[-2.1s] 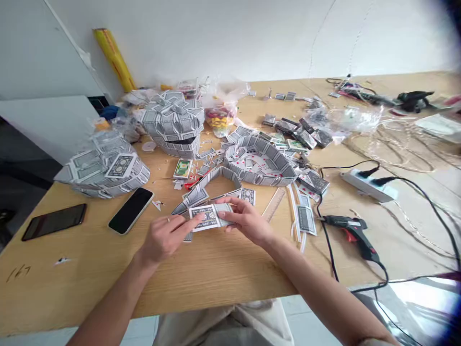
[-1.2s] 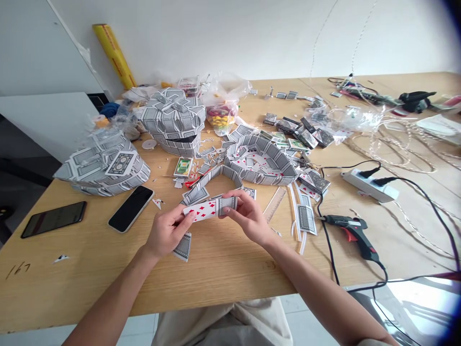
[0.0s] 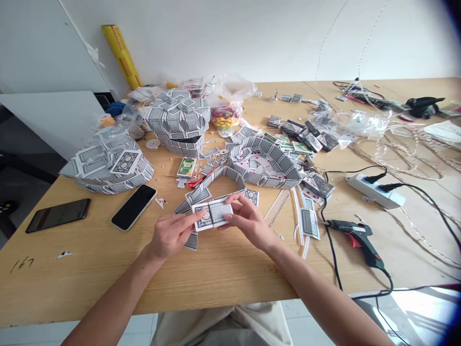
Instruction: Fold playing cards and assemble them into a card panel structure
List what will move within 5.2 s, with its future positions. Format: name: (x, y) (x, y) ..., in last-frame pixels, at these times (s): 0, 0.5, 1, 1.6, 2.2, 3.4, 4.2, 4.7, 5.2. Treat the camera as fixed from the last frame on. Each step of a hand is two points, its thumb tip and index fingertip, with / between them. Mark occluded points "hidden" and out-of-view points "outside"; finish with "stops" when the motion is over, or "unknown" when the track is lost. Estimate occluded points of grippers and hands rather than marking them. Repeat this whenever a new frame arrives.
seven of diamonds playing card: (204, 216) (213, 210) (215, 202) (215, 208) (211, 201) (209, 206) (209, 208) (211, 212) hidden
folded grey-patterned card piece: (221, 212) (229, 207) (234, 204) (235, 207) (231, 202) (229, 204) (228, 207) (222, 210) (220, 212)
folded grey-patterned card piece: (192, 240) (188, 238) (186, 234) (186, 211) (188, 205) (189, 206) (190, 208) (197, 212) (198, 214)
left hand: (192, 219)/(205, 215) (197, 209)/(201, 220) (199, 212)/(200, 212) (186, 213)/(182, 199) (184, 200)/(179, 198) (196, 207)/(188, 195) (199, 210)/(190, 198) (205, 215)/(197, 202) (205, 216)/(198, 203)
right hand: (225, 218)/(228, 206) (226, 209)/(230, 195) (230, 203)/(231, 192) (228, 213)/(232, 212) (225, 214)/(226, 204) (227, 208)/(225, 207) (226, 210)/(223, 209) (220, 216)/(218, 214) (220, 217)/(217, 215)

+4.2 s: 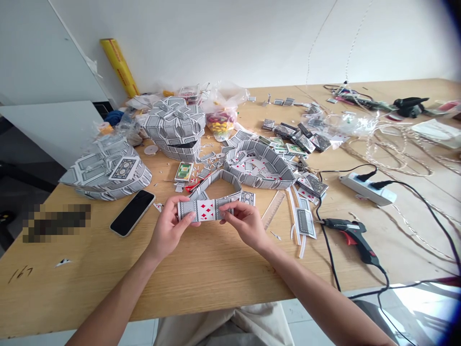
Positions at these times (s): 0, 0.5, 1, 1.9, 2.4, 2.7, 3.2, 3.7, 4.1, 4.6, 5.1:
folded grey-patterned card piece: (224, 209) (218, 212) (217, 214) (218, 221) (222, 225) (219, 226) (221, 225) (222, 222) (220, 222) (219, 223) (223, 226)
folded grey-patterned card piece: (187, 211) (194, 215) (195, 217) (199, 222) (200, 228) (201, 228) (200, 225) (201, 225) (201, 228) (201, 224) (204, 224)
left hand: (196, 213)/(187, 201) (202, 217)/(194, 205) (202, 219)/(195, 207) (200, 223)/(207, 222) (206, 224)/(207, 225) (208, 223)/(209, 228) (207, 222)/(209, 222) (208, 226)/(210, 224) (186, 217)/(192, 214) (120, 183)/(124, 177) (112, 176)/(116, 177)
right hand: (222, 212)/(220, 211) (217, 218)/(215, 216) (216, 219)/(214, 218) (220, 224)/(211, 221) (217, 223)/(213, 223) (215, 224)/(211, 225) (216, 222)/(213, 223) (212, 226)/(211, 226) (217, 226)/(209, 216) (219, 223)/(209, 215) (219, 225)/(209, 219)

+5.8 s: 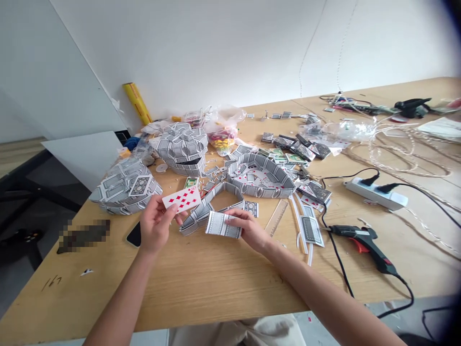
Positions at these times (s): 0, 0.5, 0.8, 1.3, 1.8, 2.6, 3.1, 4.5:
folded grey-patterned card piece: (232, 227) (236, 220) (235, 219) (237, 218) (235, 218) (233, 224) (229, 232) (233, 229)
folded grey-patterned card piece: (215, 223) (219, 216) (218, 216) (221, 215) (220, 217) (215, 223) stops
ten of diamonds playing card: (181, 200) (194, 211) (197, 213) (198, 214) (197, 216) (194, 221) (192, 218) (196, 223)
left hand: (179, 205)/(175, 205) (188, 213)/(183, 214) (191, 215)/(187, 215) (193, 216)/(194, 219) (193, 217)/(193, 223) (199, 222)/(198, 223) (200, 218)/(198, 222) (202, 221)/(202, 229)
right hand: (224, 222)/(223, 219) (226, 215)/(227, 211) (227, 214)/(228, 210) (227, 213)/(228, 210) (226, 214)/(227, 212) (222, 220)/(222, 218) (221, 231)/(217, 222) (223, 224)/(222, 224)

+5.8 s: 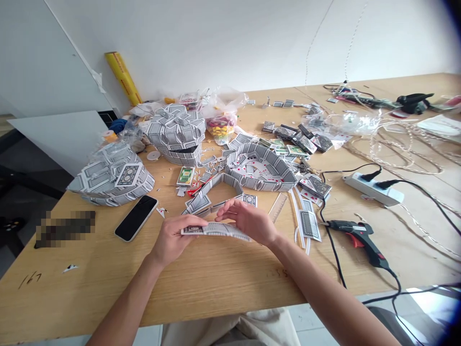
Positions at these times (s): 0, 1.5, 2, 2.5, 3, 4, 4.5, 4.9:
folded grey-patterned card piece: (238, 234) (230, 256) (231, 257) (232, 257) (232, 257) (231, 256) (242, 257) (244, 258)
folded grey-patterned card piece: (217, 229) (215, 242) (215, 242) (216, 243) (216, 243) (216, 242) (225, 239) (225, 243)
ten of diamonds playing card: (194, 230) (204, 229) (205, 229) (206, 229) (206, 229) (206, 229) (213, 226) (205, 235)
left hand: (205, 228)/(208, 226) (208, 221)/(200, 237) (208, 221)/(200, 236) (209, 221)/(201, 236) (209, 221)/(202, 236) (210, 221)/(204, 237) (204, 235)/(216, 224) (211, 235)/(212, 235)
right hand: (236, 203)/(226, 213) (212, 242)/(215, 243) (212, 239)/(218, 243) (211, 239)/(218, 243) (211, 238)/(219, 244) (211, 238)/(219, 244) (220, 232)/(214, 234) (217, 237)/(215, 239)

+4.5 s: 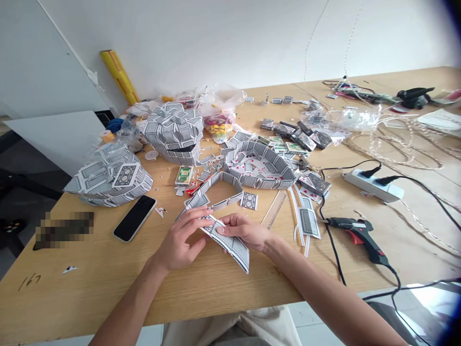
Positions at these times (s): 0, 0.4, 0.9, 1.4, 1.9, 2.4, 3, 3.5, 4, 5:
folded grey-patterned card piece: (240, 256) (242, 257) (242, 261) (231, 255) (219, 258) (218, 261) (221, 259) (218, 255) (217, 259) (215, 250)
ten of diamonds playing card: (210, 226) (203, 235) (203, 231) (202, 224) (211, 215) (211, 217) (215, 227) stops
left hand: (202, 235)/(214, 224) (209, 234)/(210, 235) (211, 238)/(208, 237) (209, 230)/(200, 235) (211, 225)/(207, 229) (211, 223)/(210, 224) (207, 224)/(212, 223) (205, 224)/(209, 228) (206, 226)/(209, 227) (210, 222)/(211, 225)
right hand: (218, 232)/(212, 234) (215, 236)/(213, 238) (215, 238)/(209, 240) (210, 232)/(210, 234) (213, 227)/(219, 223) (214, 226)/(220, 223) (216, 222)/(215, 222) (216, 223)/(214, 224) (219, 221)/(213, 223) (212, 222)/(210, 223)

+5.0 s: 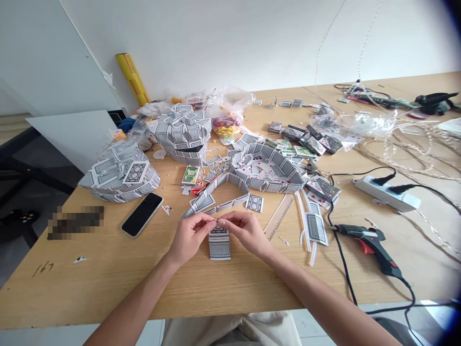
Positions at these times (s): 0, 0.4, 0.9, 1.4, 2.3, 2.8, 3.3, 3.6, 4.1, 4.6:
folded grey-patterned card piece: (220, 250) (222, 256) (224, 249) (231, 241) (239, 214) (231, 218) (239, 245) (224, 231) stops
folded grey-patterned card piece: (219, 237) (221, 240) (220, 230) (217, 219) (217, 219) (212, 229) (229, 225) (240, 251) stops
ten of diamonds playing card: (219, 229) (220, 230) (213, 219) (201, 204) (203, 215) (199, 228) (223, 251) (239, 266) stops
red diamonds playing card: hidden hidden hidden (135, 172) (136, 172) (127, 167) (210, 209) (200, 210) (203, 215) (204, 215)
left hand: (216, 222)/(216, 225) (215, 222)/(216, 226) (217, 224)/(215, 217) (208, 213)/(207, 223) (146, 179)/(134, 175) (135, 173)/(129, 169) (200, 203)/(199, 209) (189, 203)/(191, 208) (190, 211)/(195, 211) (192, 209)/(196, 210)
right hand: (218, 222)/(216, 223) (219, 221)/(220, 228) (229, 209)/(226, 218) (217, 247)/(225, 207) (225, 225)/(235, 209) (219, 233)/(226, 217) (228, 217)/(216, 228) (231, 252)/(209, 243) (230, 253)/(208, 244) (225, 222)/(208, 243)

